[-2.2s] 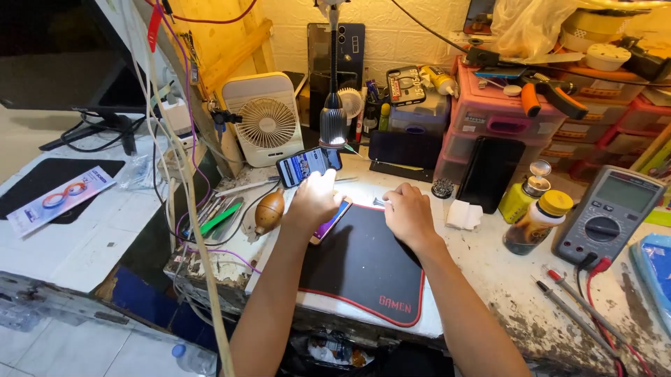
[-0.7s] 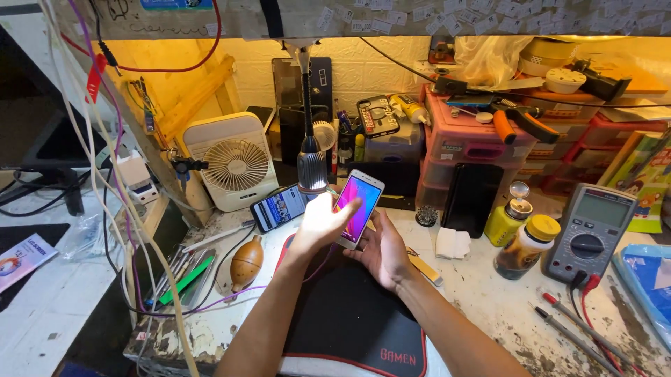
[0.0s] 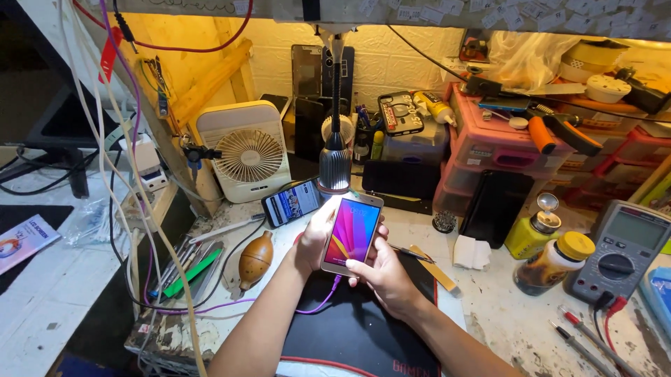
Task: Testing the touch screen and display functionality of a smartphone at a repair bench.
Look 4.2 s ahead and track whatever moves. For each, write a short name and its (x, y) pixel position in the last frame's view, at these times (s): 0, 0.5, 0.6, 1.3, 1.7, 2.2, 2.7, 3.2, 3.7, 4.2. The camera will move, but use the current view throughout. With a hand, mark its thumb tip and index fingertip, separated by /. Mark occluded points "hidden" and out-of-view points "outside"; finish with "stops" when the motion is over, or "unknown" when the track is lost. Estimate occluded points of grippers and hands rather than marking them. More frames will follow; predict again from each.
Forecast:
left hand: (329, 234)/(377, 211) (331, 238)/(373, 207) (329, 236)/(379, 213) (335, 193)/(364, 203) (340, 194)/(368, 210) (336, 196)/(361, 205) stops
right hand: (346, 261)/(354, 230) (360, 245)/(348, 237) (356, 253)/(348, 238) (350, 250)/(344, 247) (395, 232)/(373, 257) (382, 240)/(378, 216) (384, 236)/(378, 211) (370, 241)/(374, 214) stops

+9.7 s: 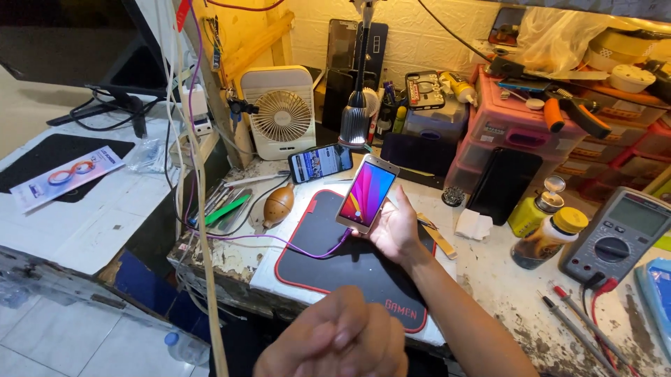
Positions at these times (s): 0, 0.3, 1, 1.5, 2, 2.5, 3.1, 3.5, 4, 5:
left hand: (333, 328)/(337, 344) (381, 301)/(382, 316) (340, 226)/(337, 235) (357, 157)/(361, 172) (366, 152)/(388, 169) (355, 149)/(387, 168) (349, 148)/(384, 170) stops
right hand: (398, 183)/(353, 188) (400, 185)/(359, 188) (402, 186)/(360, 186) (400, 181)/(363, 186) (398, 184)/(359, 190) (380, 186)/(353, 194) (357, 211)/(349, 199) (354, 213)/(350, 211) (347, 216)/(351, 219) (344, 219)/(350, 221)

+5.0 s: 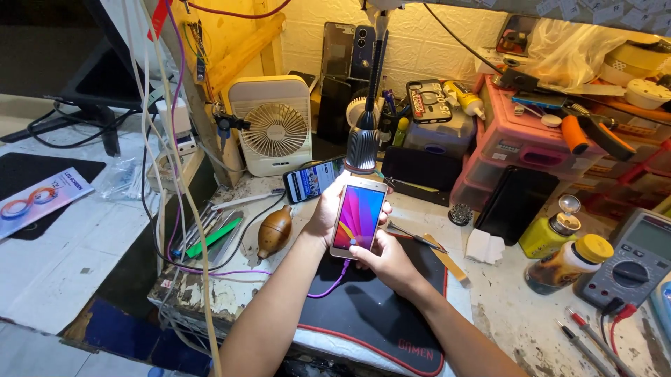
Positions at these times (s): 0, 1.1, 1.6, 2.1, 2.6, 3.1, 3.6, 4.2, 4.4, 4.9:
right hand: (348, 249)/(354, 249) (351, 258)/(352, 248) (351, 257)/(353, 248) (346, 254)/(355, 245) (347, 256)/(354, 244) (355, 243)/(355, 245) (360, 235)/(357, 254) (359, 232)/(358, 253) (364, 231)/(360, 252) (371, 227)/(360, 253)

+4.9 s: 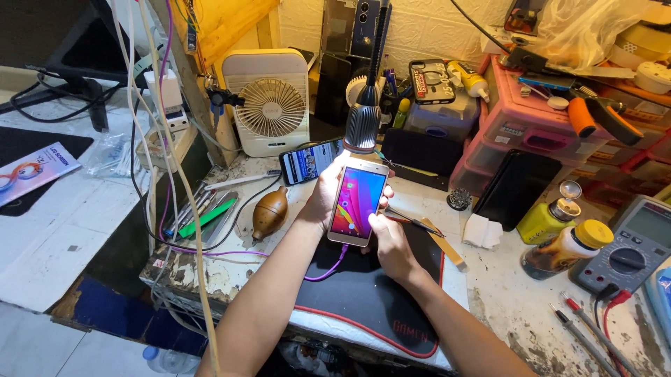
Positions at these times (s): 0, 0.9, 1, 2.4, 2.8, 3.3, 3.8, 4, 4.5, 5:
right hand: (368, 209)/(356, 235) (350, 231)/(356, 239) (348, 231)/(356, 239) (354, 228)/(362, 241) (352, 230)/(361, 242) stops

